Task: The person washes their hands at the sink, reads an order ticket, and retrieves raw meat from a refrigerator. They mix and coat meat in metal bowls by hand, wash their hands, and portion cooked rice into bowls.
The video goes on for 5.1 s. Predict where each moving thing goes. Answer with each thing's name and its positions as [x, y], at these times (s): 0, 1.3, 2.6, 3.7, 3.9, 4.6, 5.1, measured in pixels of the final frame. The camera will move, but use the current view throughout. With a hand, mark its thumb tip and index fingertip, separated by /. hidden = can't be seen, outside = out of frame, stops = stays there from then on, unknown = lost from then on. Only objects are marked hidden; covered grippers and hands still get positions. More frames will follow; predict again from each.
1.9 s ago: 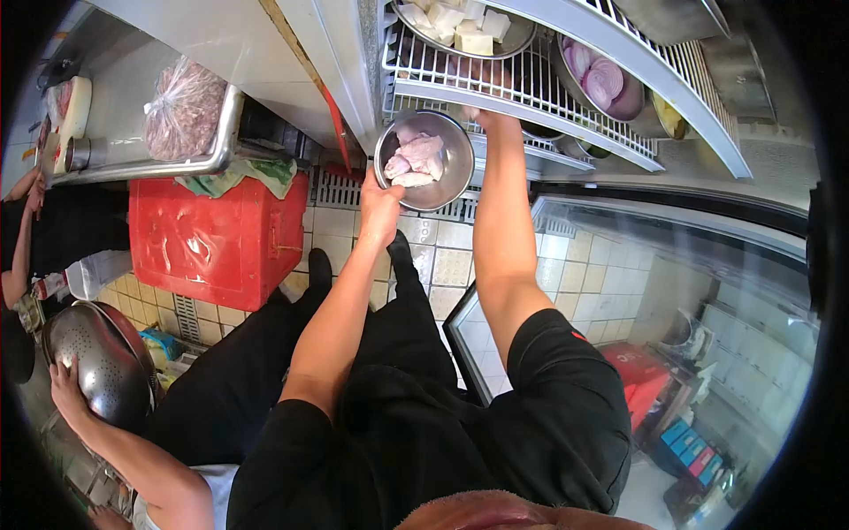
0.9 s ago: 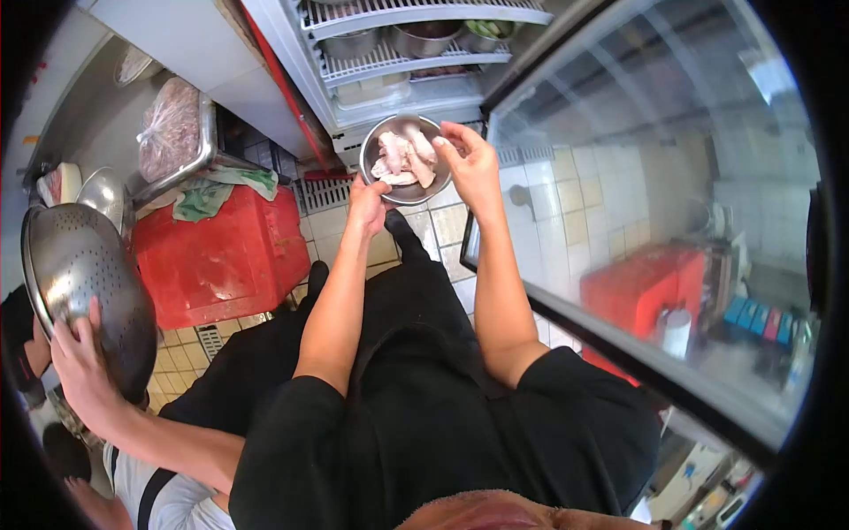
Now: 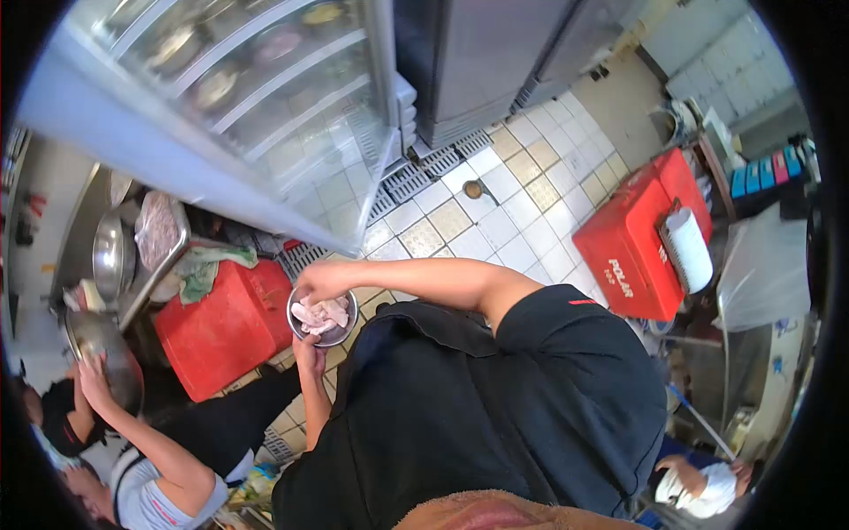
steel bowl of raw chicken wings: [322, 313] [674, 271] [682, 450] outside outside outside outside
handful of raw chicken wings: [324, 311] [669, 268] [678, 476] outside stops
left hand: [318, 337]/[307, 313] [664, 257]/[668, 262] [681, 437]/[677, 447] outside outside outside outside
right hand: [313, 305]/[307, 297] [667, 272]/[674, 273] [685, 469]/[685, 476] outside outside outside outside

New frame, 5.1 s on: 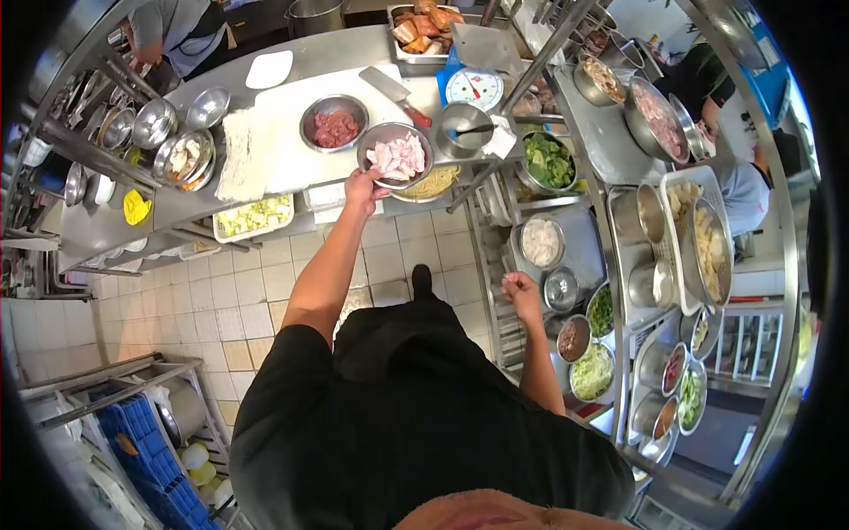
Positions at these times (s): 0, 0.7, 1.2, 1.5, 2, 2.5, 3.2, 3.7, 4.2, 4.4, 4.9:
steel bowl of raw chicken wings: [394, 155] [455, 98] [455, 98] [455, 98] [455, 98] [455, 98] [455, 98] [455, 98] [455, 98] [455, 98] [417, 96]
handful of raw chicken wings: [397, 156] [397, 156] [397, 156] [397, 156] [397, 156] [397, 156] [397, 156] [397, 156] [397, 156] [397, 156] [383, 130]
squeeze bottle with blue cap: hidden outside outside outside [377, 88] [353, 124] [347, 137] outside hidden hidden hidden
left hand: [378, 171]/[376, 166] outside outside unknown
right hand: [505, 282]/[506, 281] [495, 189]/[494, 188] [498, 191]/[497, 189] unknown

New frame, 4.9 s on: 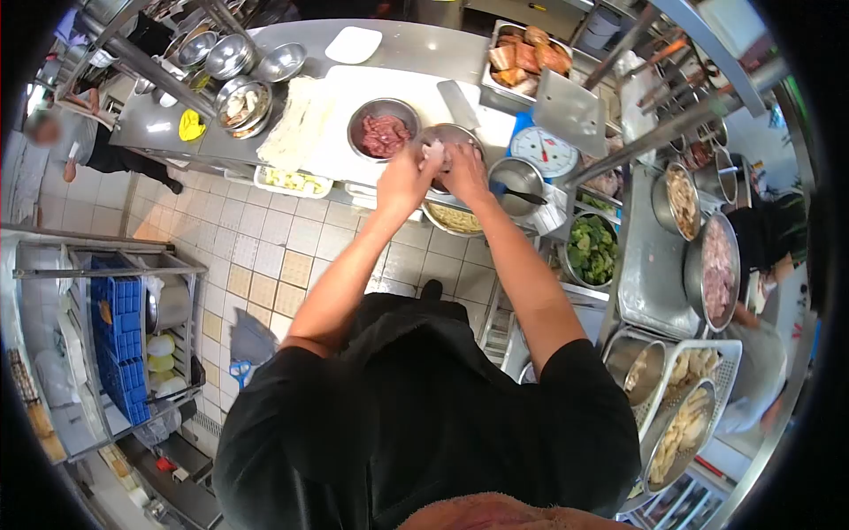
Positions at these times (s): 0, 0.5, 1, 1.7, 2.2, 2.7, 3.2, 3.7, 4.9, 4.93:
steel bowl of raw chicken wings: [448, 156] [404, 153] [393, 158] [302, 233] [307, 229] [315, 218] [307, 220] [294, 229] [301, 226] [302, 227]
handful of raw chicken wings: [435, 154] [426, 155] [423, 163] [344, 238] [322, 229] stops
left hand: [448, 159]/[426, 162] [422, 179]/[421, 180] [419, 184]/[421, 181] [339, 253]/[341, 249] [333, 252]/[333, 248] [342, 241]/[342, 237] [336, 237]/[336, 235] [326, 245]/[327, 243] [333, 245]/[332, 240] [333, 245]/[333, 240]
right hand: [437, 166]/[445, 147] [435, 155]/[440, 141] [438, 174]/[443, 156] [338, 236]/[344, 221] [379, 188]/[392, 180] [393, 178]/[400, 168] [402, 177]/[407, 168] [337, 222]/[334, 216] [405, 187]/[405, 184] [403, 189]/[405, 185]

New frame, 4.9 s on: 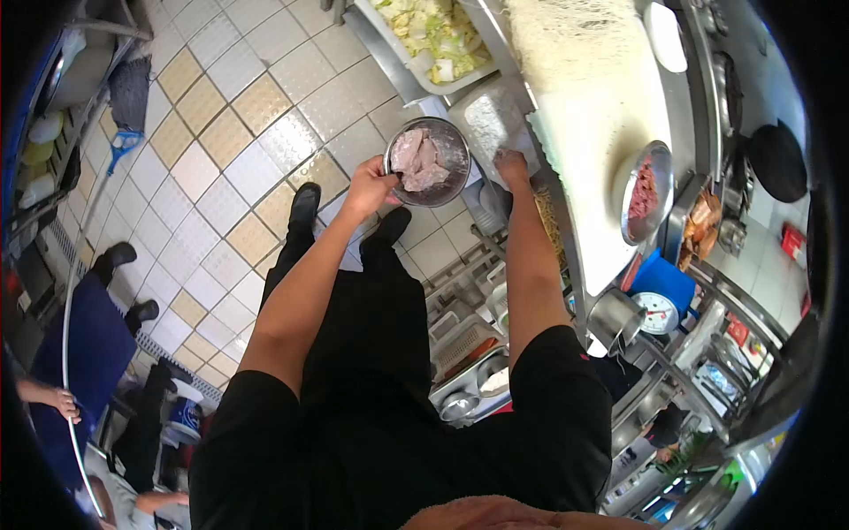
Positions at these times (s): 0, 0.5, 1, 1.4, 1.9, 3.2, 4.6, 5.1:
steel bowl of raw chicken wings: [427, 162] [423, 162] [424, 168] [449, 188] [455, 187] [500, 228] [642, 131] [642, 131]
handful of raw chicken wings: [419, 160] [419, 160] [419, 160] [431, 176] [433, 168] [483, 217] [643, 138] [643, 138]
steel bowl of red meat: [645, 192] [645, 192] [645, 192] [645, 192] [645, 192] [645, 192] [526, 298] [379, 184]
left hand: [397, 179]/[401, 170] [396, 180]/[399, 172] [397, 185]/[400, 176] [418, 208]/[422, 199] [406, 222]/[414, 210] [455, 262]/[466, 249] [529, 301]/[511, 279] [351, 205]/[354, 193]
right hand: [499, 159]/[502, 154] [521, 158]/[531, 155] [497, 164]/[503, 156] [429, 200]/[446, 168] [429, 195]/[431, 161] [469, 251]/[489, 206] [547, 331]/[544, 319] [490, 140]/[495, 134]

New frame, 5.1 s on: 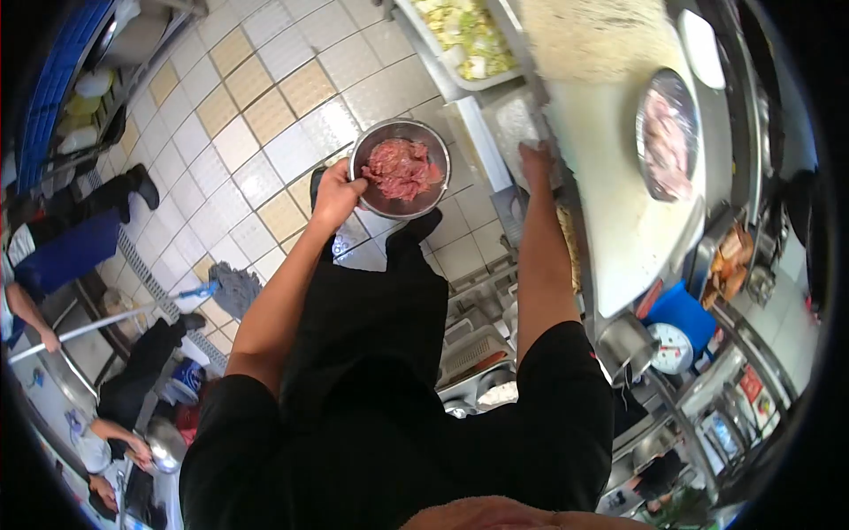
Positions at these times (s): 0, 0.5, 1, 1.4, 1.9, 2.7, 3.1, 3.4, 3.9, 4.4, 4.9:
steel bowl of red meat: [399, 170] [397, 164] [388, 156] [385, 153] [402, 160] [415, 161] [450, 163] [467, 164] [472, 162] [451, 161] [437, 155]
left hand: [365, 184]/[370, 173] [367, 175]/[368, 169] [357, 166]/[357, 162] [352, 164]/[350, 161] [362, 178]/[363, 170] [380, 173]/[376, 169] [413, 172]/[407, 170] [434, 174]/[433, 169] [443, 170]/[445, 164] [426, 171]/[422, 167] [411, 168]/[405, 166]
right hand: [522, 145]/[528, 140] [553, 158]/[546, 154] [564, 174]/[559, 171] [441, 158]/[437, 144] [372, 170]/[379, 143] [409, 162]/[412, 134] [472, 164]/[465, 153] [478, 163]/[475, 145] [498, 168]/[490, 156] [528, 154]/[537, 151] [526, 166]/[528, 154]

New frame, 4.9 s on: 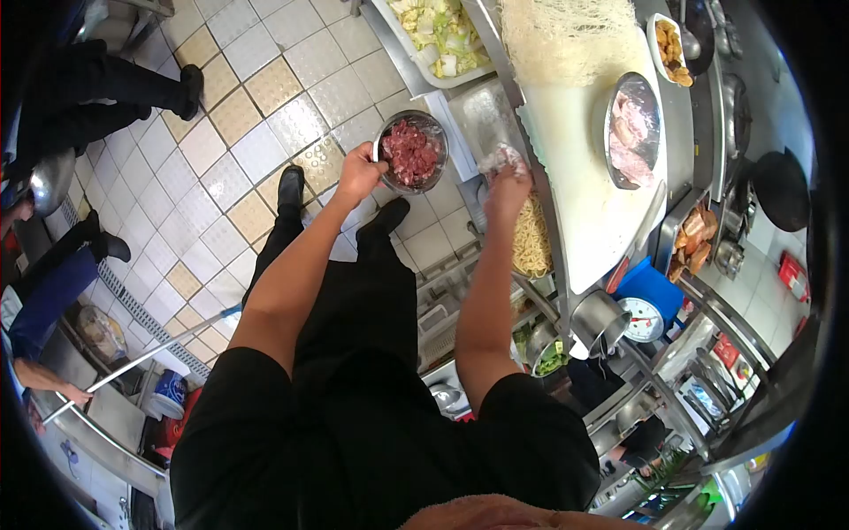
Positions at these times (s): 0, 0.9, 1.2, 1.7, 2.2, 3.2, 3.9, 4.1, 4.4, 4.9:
steel bowl of red meat: [410, 151] [382, 158] [368, 175] [335, 187] [320, 223] [355, 194] [382, 136] [399, 115] [410, 122] [417, 135]
left hand: [387, 165]/[382, 163] [346, 174]/[341, 172] [340, 192]/[338, 183] [301, 209]/[304, 188] [278, 227]/[284, 210] [298, 202]/[301, 185] [338, 152]/[337, 144] [352, 132]/[351, 125] [363, 143]/[366, 133] [384, 155]/[383, 148]
right hand: [497, 159]/[498, 147] [371, 170]/[380, 142] [343, 181]/[343, 150] [330, 226]/[329, 174] [311, 200]/[344, 168] [395, 250]/[367, 172] [408, 178]/[393, 130] [456, 150]/[454, 115] [467, 174]/[476, 158] [479, 153]/[482, 138]

